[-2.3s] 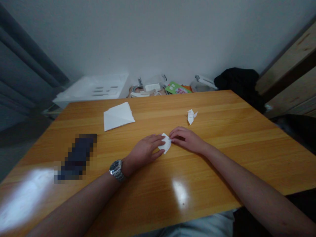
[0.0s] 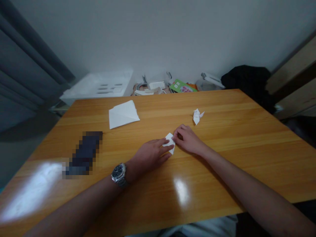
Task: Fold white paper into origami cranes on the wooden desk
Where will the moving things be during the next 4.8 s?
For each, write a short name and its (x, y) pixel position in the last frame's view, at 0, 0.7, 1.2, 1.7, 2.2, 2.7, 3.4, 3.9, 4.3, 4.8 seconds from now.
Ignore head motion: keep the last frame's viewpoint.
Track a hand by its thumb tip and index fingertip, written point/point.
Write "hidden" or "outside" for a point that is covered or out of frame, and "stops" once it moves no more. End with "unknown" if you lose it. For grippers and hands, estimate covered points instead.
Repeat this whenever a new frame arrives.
left hand: (169, 155)/(173, 147) (169, 156)/(173, 147) (168, 154)/(174, 149) (168, 153)/(174, 149) (169, 155)/(175, 149) (167, 162)/(174, 157) (168, 165)/(175, 152) (168, 167)/(175, 152) stops
right hand: (173, 136)/(175, 138) (173, 136)/(174, 137) (173, 136)/(174, 137) (173, 136)/(174, 137) (173, 137)/(175, 137) (173, 136)/(175, 137) (173, 136)/(174, 137) (173, 136)/(175, 136) (180, 144)/(181, 149) (181, 144)/(176, 145)

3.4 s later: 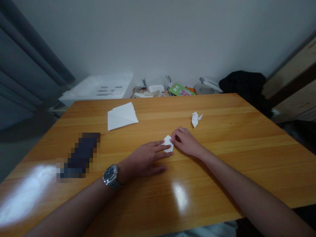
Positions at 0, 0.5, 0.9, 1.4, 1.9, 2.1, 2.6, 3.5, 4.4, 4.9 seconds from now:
left hand: (166, 168)/(174, 155) (167, 171)/(173, 155) (166, 172)/(173, 155) (166, 172)/(173, 155) (166, 171)/(173, 155) (166, 171)/(173, 154) (166, 169)/(174, 157) (163, 156)/(168, 145) (163, 148)/(163, 147) (163, 147)/(164, 146)
right hand: (172, 139)/(173, 140) (172, 139)/(174, 139) (178, 146)/(179, 152) (180, 147)/(175, 148) (180, 142)/(176, 143) (181, 141)/(175, 141) (178, 143)/(176, 145) (176, 145)/(170, 139) (172, 150)/(166, 147) (172, 150)/(167, 147)

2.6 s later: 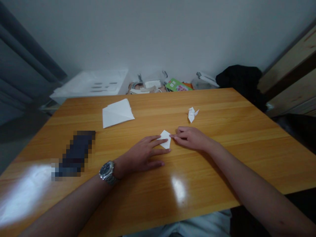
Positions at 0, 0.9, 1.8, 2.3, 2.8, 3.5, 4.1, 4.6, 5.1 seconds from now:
left hand: (162, 164)/(170, 152) (160, 152)/(165, 141) (160, 144)/(160, 143) (160, 143)/(161, 142) (160, 148)/(165, 142) (160, 150)/(166, 142) (161, 152)/(167, 143) (159, 150)/(165, 144) (159, 149)/(165, 142)
right hand: (175, 139)/(173, 141) (172, 141)/(167, 135) (168, 146)/(162, 143) (168, 146)/(163, 143) (172, 140)/(165, 139) (172, 141)/(166, 139) stops

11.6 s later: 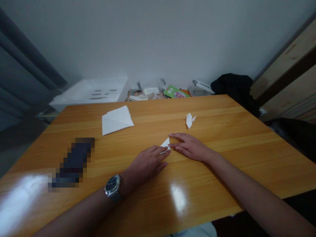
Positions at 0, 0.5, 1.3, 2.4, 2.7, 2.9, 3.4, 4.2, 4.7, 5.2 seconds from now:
left hand: (166, 164)/(171, 152) (166, 164)/(171, 153) (167, 164)/(171, 153) (164, 160)/(170, 153) (163, 160)/(170, 153) (162, 161)/(169, 153) (164, 161)/(170, 153) (164, 162)/(171, 154) (164, 161)/(169, 154) (160, 155)/(163, 148)
right hand: (177, 148)/(169, 146) (176, 144)/(169, 140) (175, 148)/(167, 141) (175, 147)/(167, 142) (175, 146)/(167, 142) (175, 147)/(167, 141) (176, 146)/(167, 141) (174, 145)/(167, 139) (175, 146)/(166, 142) (173, 149)/(166, 144)

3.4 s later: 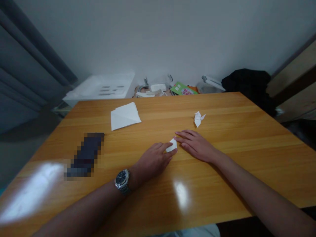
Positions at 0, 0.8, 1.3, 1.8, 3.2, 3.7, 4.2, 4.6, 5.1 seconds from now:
partly folded white origami paper: (172, 145) (172, 144) (171, 144) (169, 141) (167, 143) stops
left hand: (170, 158)/(176, 151) (170, 159)/(177, 151) (170, 158)/(175, 152) (166, 152)/(169, 146) (164, 144)/(165, 144) (165, 147)/(166, 141) (162, 145)/(167, 141) (165, 146)/(168, 142) (164, 144)/(164, 137)
right hand: (182, 144)/(174, 139) (180, 143)/(173, 137) (181, 144)/(172, 139) (179, 147)/(173, 141) (173, 143)/(172, 143) (173, 143)/(171, 143) (174, 142)/(169, 138) (171, 144)/(169, 137) (171, 144)/(168, 137)

